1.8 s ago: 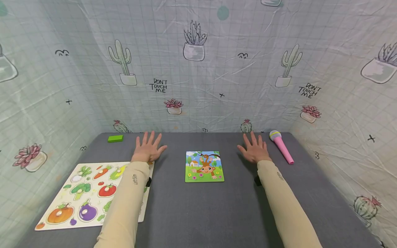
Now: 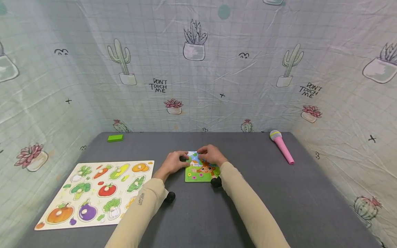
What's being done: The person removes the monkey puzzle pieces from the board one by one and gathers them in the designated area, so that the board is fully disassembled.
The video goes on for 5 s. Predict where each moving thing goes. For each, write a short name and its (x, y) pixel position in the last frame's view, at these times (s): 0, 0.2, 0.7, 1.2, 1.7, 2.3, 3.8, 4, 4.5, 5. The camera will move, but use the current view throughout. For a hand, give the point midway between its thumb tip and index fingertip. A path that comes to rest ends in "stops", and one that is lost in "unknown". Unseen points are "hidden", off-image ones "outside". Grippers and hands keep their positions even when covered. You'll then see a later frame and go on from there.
sky and leaves corner puzzle piece: (193, 156) (193, 156) (193, 155) (193, 155) (193, 153) (222, 144) (227, 147) stops
right hand: (197, 155) (196, 155) (195, 155) (192, 155) (194, 154) (221, 144) (230, 148) stops

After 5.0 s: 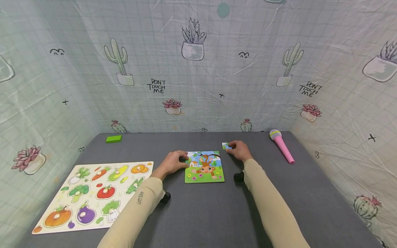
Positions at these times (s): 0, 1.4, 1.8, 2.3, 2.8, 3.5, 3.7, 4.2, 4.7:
right hand: (227, 148) (200, 156) (198, 158) (197, 159) (197, 159) (200, 157) (201, 158) (201, 158) (204, 155)

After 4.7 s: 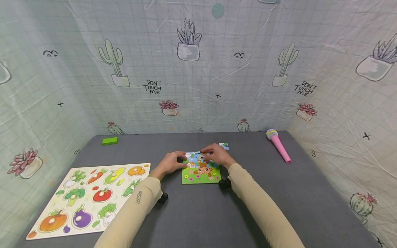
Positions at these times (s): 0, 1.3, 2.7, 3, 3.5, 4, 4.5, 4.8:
branch and monkey feet puzzle piece: (203, 154) (233, 145) (235, 146) stops
right hand: (201, 156) (236, 145) (239, 147) (238, 147) (225, 146) (208, 158) (206, 162) (206, 162)

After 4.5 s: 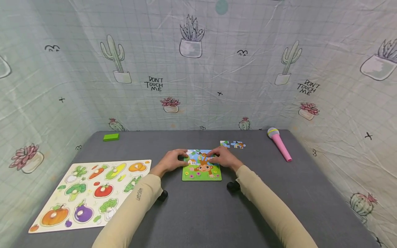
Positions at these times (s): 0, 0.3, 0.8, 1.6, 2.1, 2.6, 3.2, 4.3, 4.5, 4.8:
sky and branch corner puzzle piece: (210, 156) (210, 156) (210, 156) (210, 155) (213, 154) (230, 147) (255, 145) stops
right hand: (207, 160) (207, 160) (206, 160) (206, 160) (209, 155) (229, 146) (256, 145) (255, 147) (245, 143) (221, 145)

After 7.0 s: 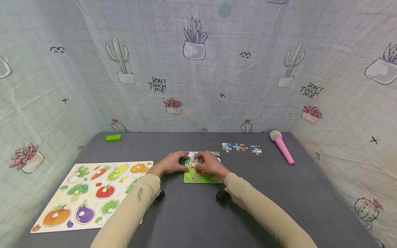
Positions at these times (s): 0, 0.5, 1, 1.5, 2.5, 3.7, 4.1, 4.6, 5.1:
little house puzzle piece: (192, 163) (193, 161) (207, 158) (230, 154) stops
right hand: (193, 164) (195, 164) (210, 155) (231, 153) (230, 156) (223, 154) (205, 159) (203, 163) (202, 165)

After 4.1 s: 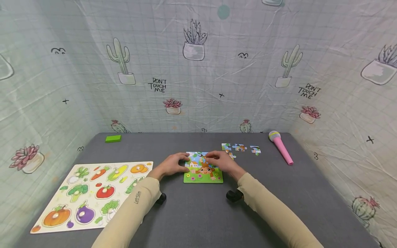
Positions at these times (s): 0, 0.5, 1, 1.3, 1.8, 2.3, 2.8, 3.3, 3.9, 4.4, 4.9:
right hand: (205, 159) (203, 163) (202, 165) stops

